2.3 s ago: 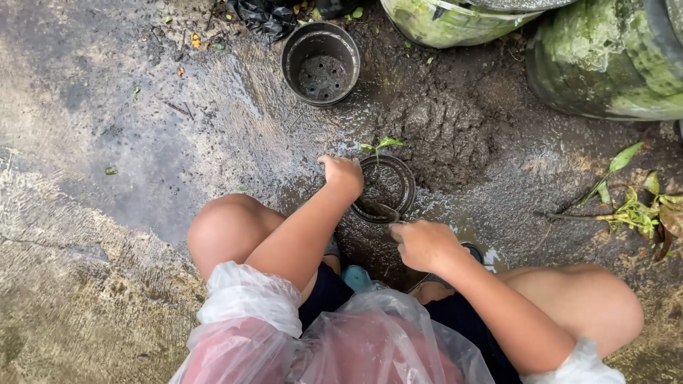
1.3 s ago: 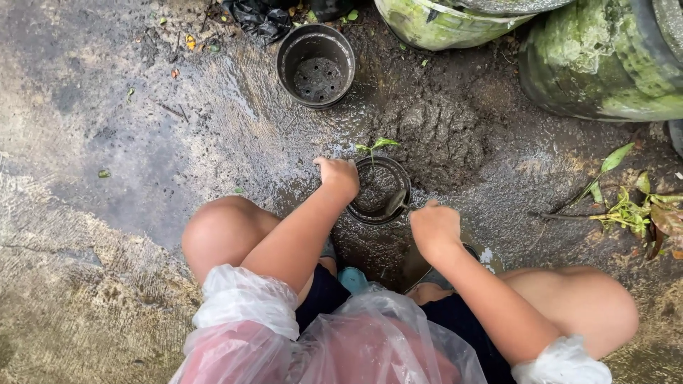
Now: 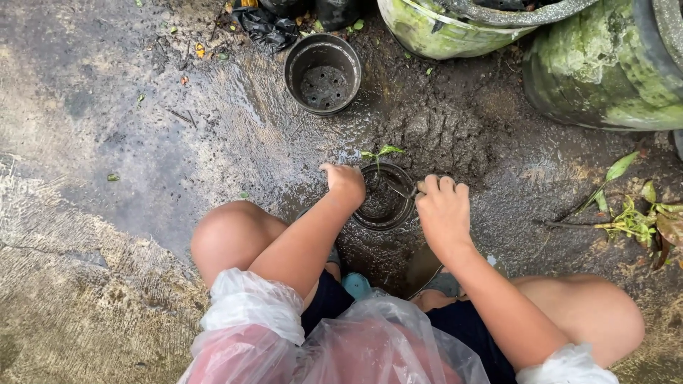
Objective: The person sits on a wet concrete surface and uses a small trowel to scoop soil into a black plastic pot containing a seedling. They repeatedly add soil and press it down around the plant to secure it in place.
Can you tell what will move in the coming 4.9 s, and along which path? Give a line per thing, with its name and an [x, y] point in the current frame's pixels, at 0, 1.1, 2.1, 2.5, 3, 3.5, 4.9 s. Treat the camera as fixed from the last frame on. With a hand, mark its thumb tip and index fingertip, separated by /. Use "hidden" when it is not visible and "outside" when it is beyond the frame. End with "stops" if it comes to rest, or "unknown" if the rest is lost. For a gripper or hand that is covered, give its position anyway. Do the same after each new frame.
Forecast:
small metal trowel: [406, 194] [405, 192] [406, 210] [420, 223] [484, 224] [468, 192] [415, 203]
black plastic pot with seedling: [382, 196] [382, 196] [382, 196] [382, 196] [382, 196] [375, 188] [363, 180]
left hand: [352, 179]/[347, 177] [348, 185]/[351, 172] [345, 187]/[349, 171] [355, 178]/[349, 185] [376, 213]/[369, 211] [357, 204]/[326, 201] [346, 201]/[325, 195]
right hand: [421, 189]/[431, 200] [421, 190]/[428, 203] [445, 239]/[434, 221] [446, 244]/[455, 234] [477, 252]/[479, 248] [464, 217]/[470, 216] [417, 213]/[424, 209]

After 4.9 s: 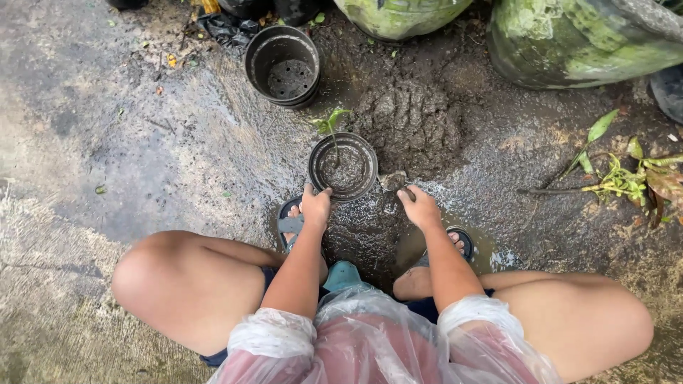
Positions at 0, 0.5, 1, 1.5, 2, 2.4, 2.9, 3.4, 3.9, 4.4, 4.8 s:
small metal trowel: [396, 183] [417, 182] [424, 202] [397, 161] [367, 168] [361, 169] [369, 170] [361, 174] [354, 172] [353, 171] [361, 172]
black plastic pot with seedling: [343, 166] [342, 167] [358, 162] stops
left hand: [327, 187]/[308, 185] [334, 196]/[324, 197] [329, 177]/[320, 151] [332, 123]/[338, 112] [335, 141]/[334, 128] [343, 140]/[342, 132] [344, 141]/[346, 134] stops
right hand: [398, 192]/[407, 189] [423, 198]/[430, 192] [446, 219]/[448, 211] [409, 175]/[416, 170] [375, 191]/[379, 181] [375, 197]/[368, 180] [398, 198]/[383, 188] [383, 206]/[373, 192] [370, 199]/[362, 188] [367, 201]/[360, 192] [382, 199]/[371, 192]

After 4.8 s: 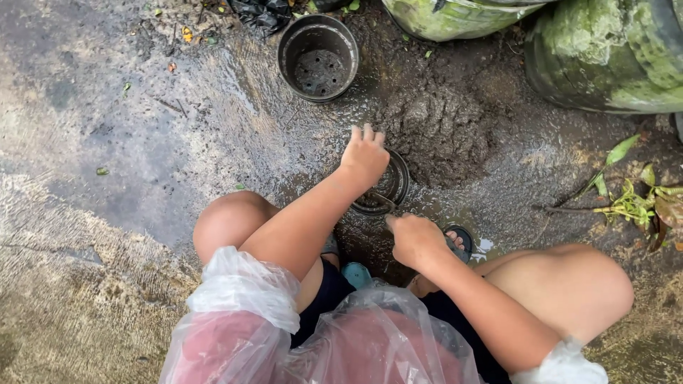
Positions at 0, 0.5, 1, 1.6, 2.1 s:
right hand: [407, 238]/[394, 223] [417, 236]/[399, 224] [419, 234]/[403, 224] [389, 239]/[387, 223] [390, 245]/[378, 222]

